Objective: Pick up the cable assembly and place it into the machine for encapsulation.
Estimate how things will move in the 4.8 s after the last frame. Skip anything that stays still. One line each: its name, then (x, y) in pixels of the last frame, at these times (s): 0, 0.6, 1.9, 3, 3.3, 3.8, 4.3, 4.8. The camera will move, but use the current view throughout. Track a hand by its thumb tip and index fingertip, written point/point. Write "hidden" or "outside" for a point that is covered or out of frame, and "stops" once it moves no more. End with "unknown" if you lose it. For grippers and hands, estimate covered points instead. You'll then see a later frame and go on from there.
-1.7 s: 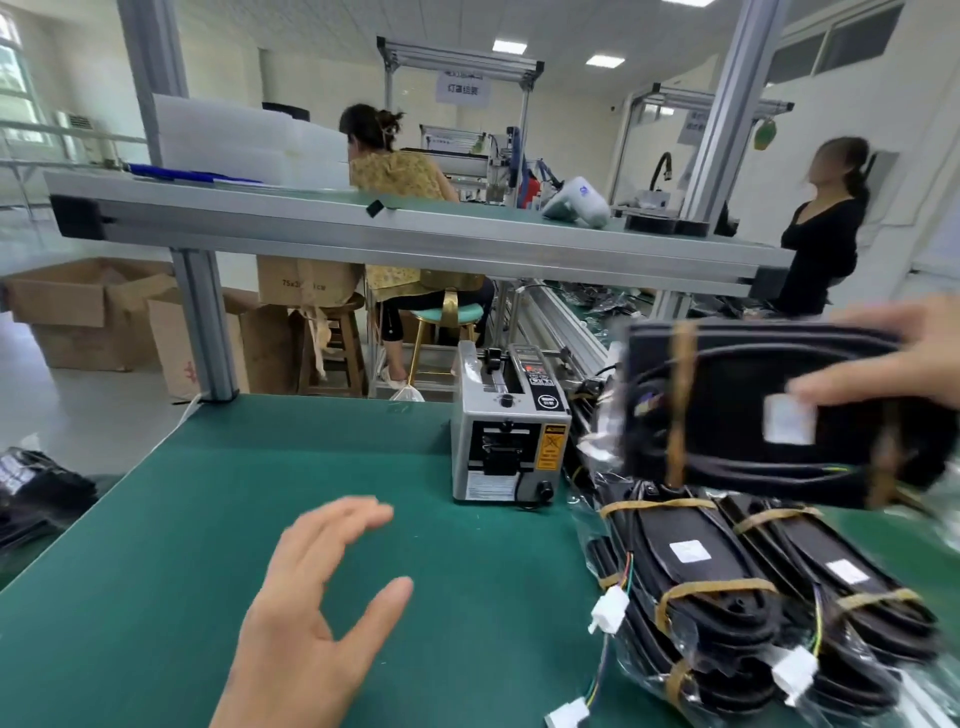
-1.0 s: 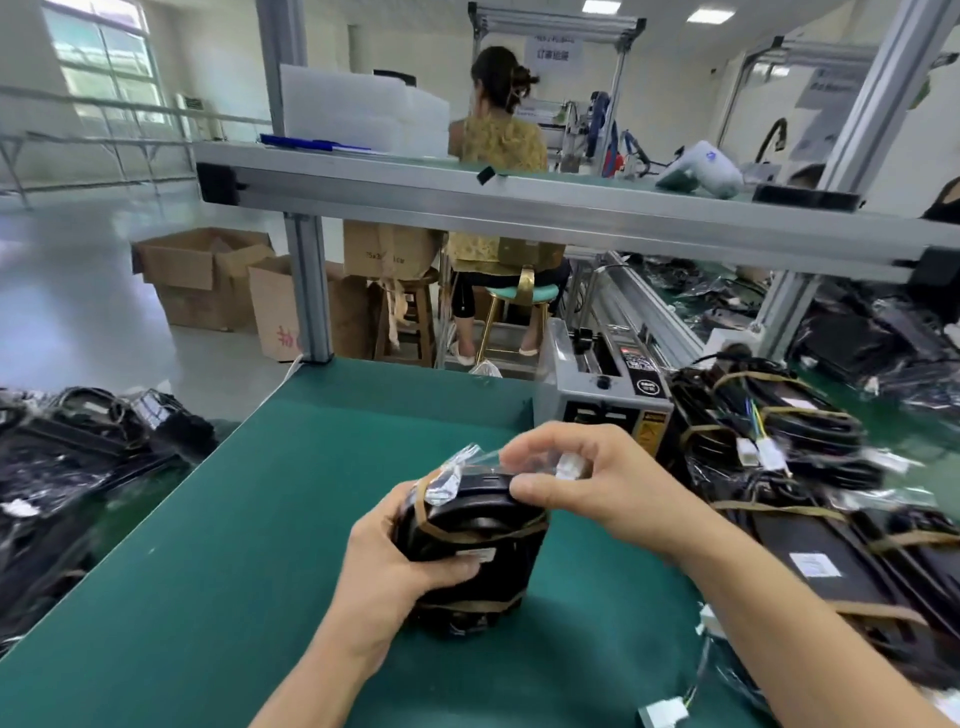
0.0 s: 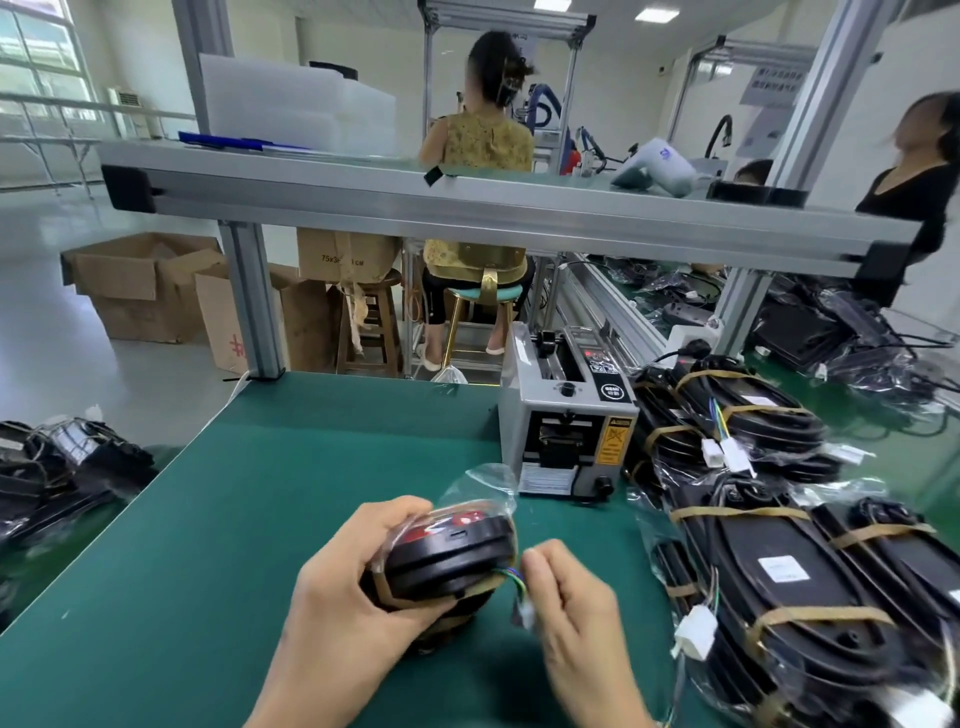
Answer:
black cable assembly with rubber bands and plastic wrap: (442, 567) (417, 536) (425, 559) (433, 565) (437, 566) (425, 565) (407, 551) (407, 545)
left hand: (468, 609)/(440, 513) (446, 559)/(417, 503) (442, 581)/(419, 516) (448, 584)/(424, 518) (447, 588)/(429, 520) (450, 584)/(423, 512) (393, 577)/(359, 498) (388, 532)/(377, 478)
right hand: (520, 551)/(528, 602) (579, 450)/(571, 442) (462, 526)/(456, 553) (465, 529)/(460, 537) (472, 536)/(482, 517) (444, 530)/(473, 490) (438, 579)/(443, 490) (412, 563)/(420, 491)

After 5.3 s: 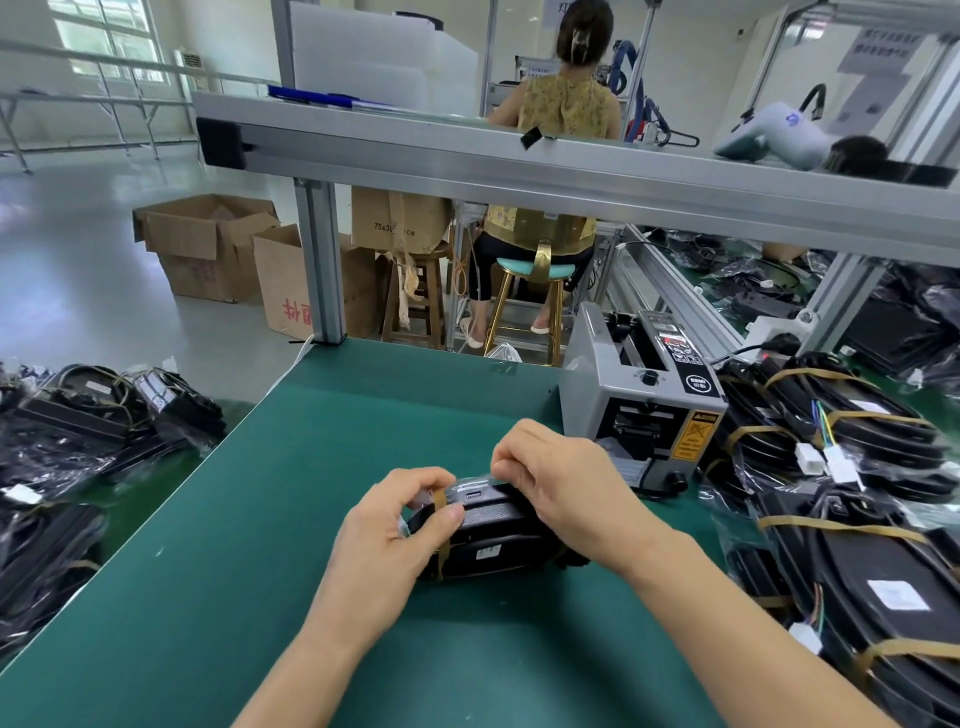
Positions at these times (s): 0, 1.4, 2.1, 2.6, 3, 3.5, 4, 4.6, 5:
left hand: (457, 513)/(462, 494) (474, 587)/(470, 496) (486, 595)/(478, 506) (485, 592)/(478, 506) (485, 593)/(479, 503) (486, 595)/(478, 507) (488, 596)/(478, 507) (486, 600)/(476, 508) (481, 605)/(477, 516)
right hand: (492, 459)/(498, 469) (644, 423)/(649, 430) (499, 517)/(494, 533) (478, 525)/(473, 535) (479, 522)/(472, 545) (483, 523)/(475, 550) (480, 524)/(473, 541) (494, 519)/(518, 485) (494, 504)/(539, 457)

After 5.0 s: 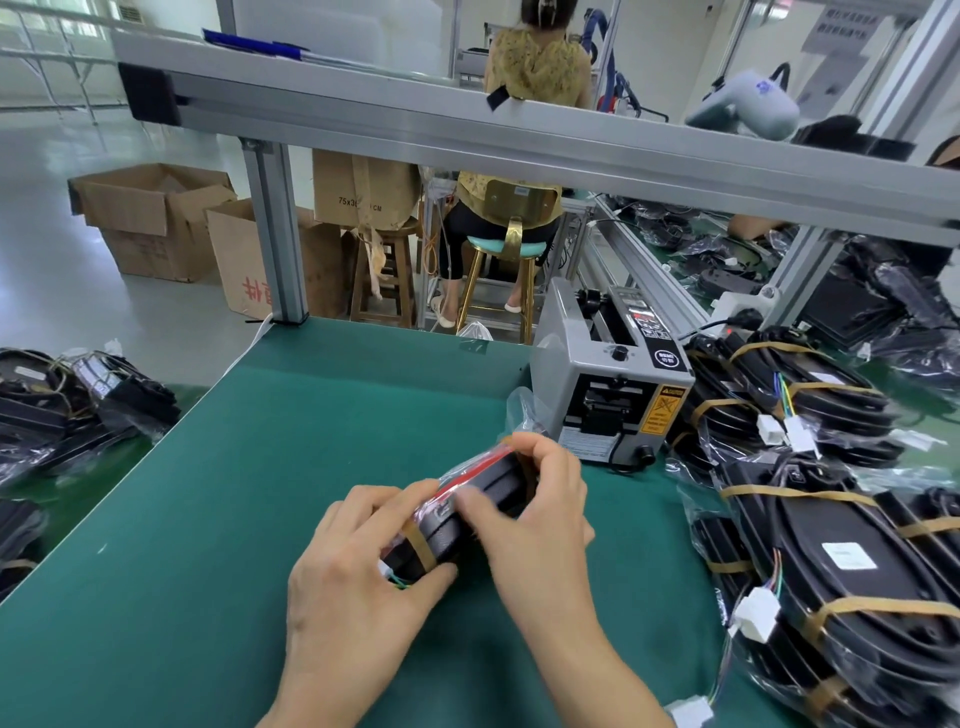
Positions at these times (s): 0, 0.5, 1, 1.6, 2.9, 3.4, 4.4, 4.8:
black cable assembly with rubber bands and plastic wrap: (458, 513) (395, 537) (408, 547) (396, 536) (395, 554) stops
left hand: (450, 587)/(444, 497) (343, 620)/(366, 507) (513, 563)/(526, 438) (497, 533)/(479, 471) (504, 539)/(475, 472) (504, 538)/(472, 472) (499, 553)/(467, 489) (500, 549)/(466, 494)
right hand: (462, 484)/(507, 436) (502, 470)/(495, 446) (478, 448)/(499, 467) (627, 421)/(621, 413) (496, 493)/(485, 503) (498, 491)/(489, 491) (497, 494)/(495, 493) (500, 500)/(491, 501)

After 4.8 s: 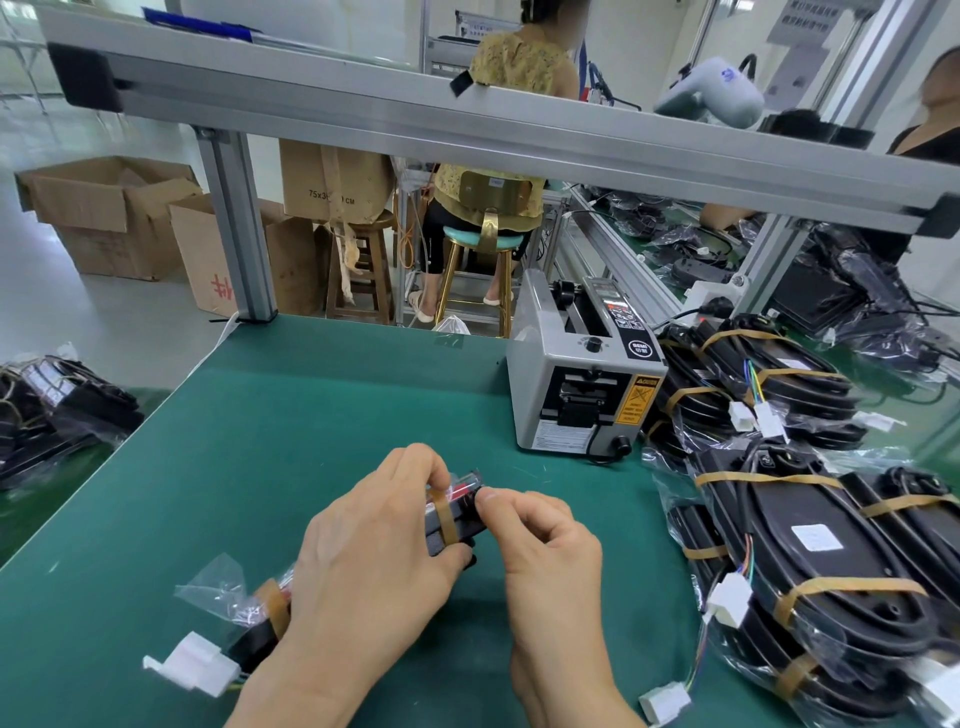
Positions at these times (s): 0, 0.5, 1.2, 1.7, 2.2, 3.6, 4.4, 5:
black cable assembly with rubber bands and plastic wrap: (367, 564) (368, 565) (368, 565) (368, 566) (369, 568) (427, 478) (454, 485) (463, 464)
left hand: (476, 547)/(439, 493) (474, 554)/(440, 501) (475, 550)/(441, 506) (474, 551)/(441, 511) (474, 538)/(442, 505) (457, 505)/(444, 409) (487, 525)/(463, 450) (502, 499)/(464, 434)
right hand: (475, 497)/(466, 499) (467, 494)/(464, 496) (468, 498)/(464, 515) (465, 499)/(464, 516) (447, 503)/(479, 484) (460, 498)/(458, 398) (592, 392)/(596, 396) (498, 425)/(498, 436)

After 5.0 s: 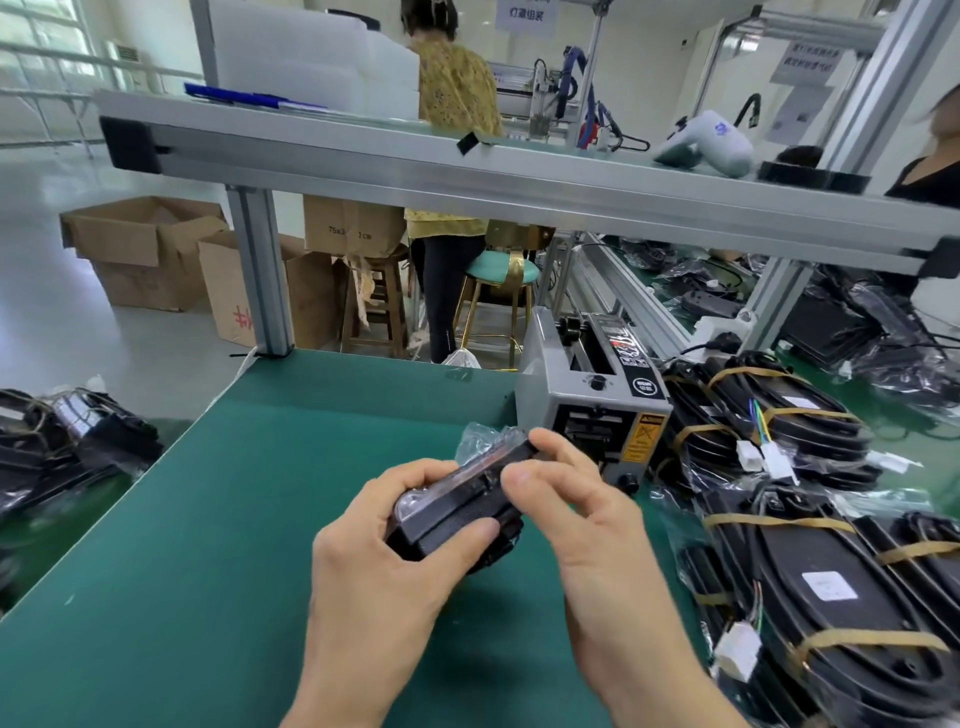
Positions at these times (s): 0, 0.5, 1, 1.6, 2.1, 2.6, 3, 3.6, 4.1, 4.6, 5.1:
black cable assembly with rubber bands and plastic wrap: (462, 507) (469, 516) (468, 513) (463, 510) (463, 510) (462, 513) (466, 516) (408, 553) (441, 546) (465, 539) (462, 539)
left hand: (501, 543)/(464, 477) (508, 550)/(467, 482) (516, 550)/(468, 481) (503, 545)/(465, 481) (509, 545)/(466, 479) (524, 546)/(470, 481) (510, 553)/(471, 484) (329, 526)/(340, 500) (414, 610)/(408, 510) (429, 608)/(415, 514) (425, 610)/(416, 520)
right hand: (494, 471)/(496, 480) (496, 484)/(490, 498) (491, 483)/(485, 498) (485, 485)/(479, 499) (483, 486)/(479, 503) (480, 491)/(481, 510) (490, 477)/(524, 455) (452, 613)/(447, 501) (481, 538)/(452, 501) (613, 442)/(606, 438) (591, 429)/(607, 437)

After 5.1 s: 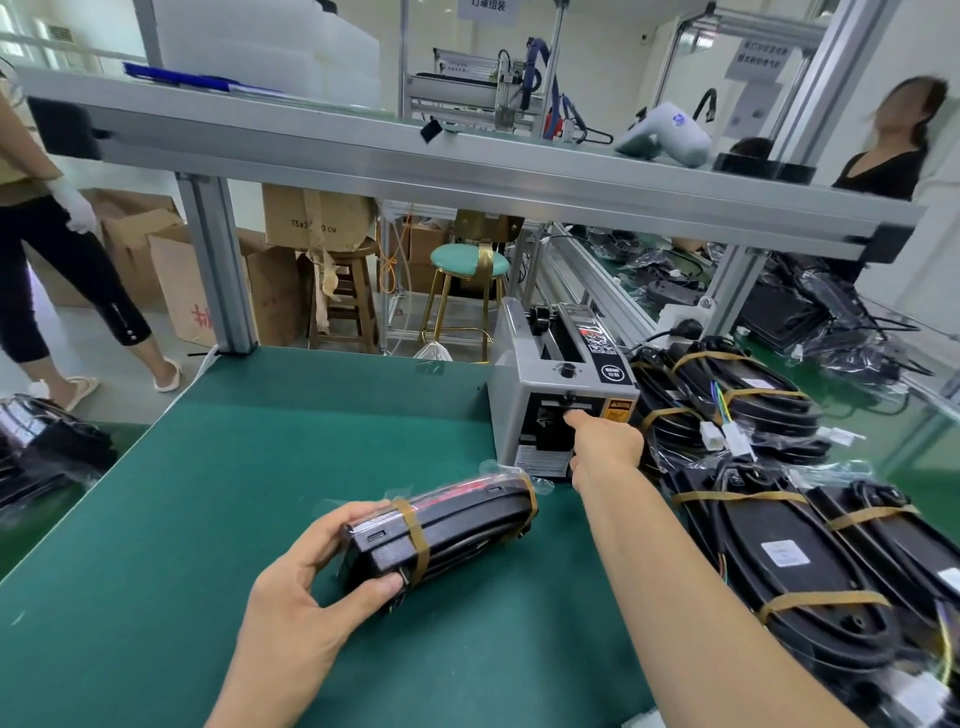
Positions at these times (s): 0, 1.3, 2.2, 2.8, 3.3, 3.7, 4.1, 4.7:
black cable assembly with rubber bands and plastic wrap: (438, 530) (425, 540) (431, 542) (422, 537) (389, 557) (404, 541) (406, 546) (401, 539)
left hand: (402, 602)/(390, 513) (426, 589)/(405, 529) (411, 608)/(411, 536) (424, 596)/(403, 528) (342, 588)/(318, 473) (432, 567)/(433, 506) (436, 598)/(437, 527) (450, 556)/(431, 513)
right hand: (563, 416)/(578, 423) (399, 551)/(393, 551) (365, 577)/(440, 479) (379, 558)/(418, 480) (473, 492)/(447, 486) (537, 460)/(525, 476) (572, 418)/(576, 426) (485, 474)/(486, 476)

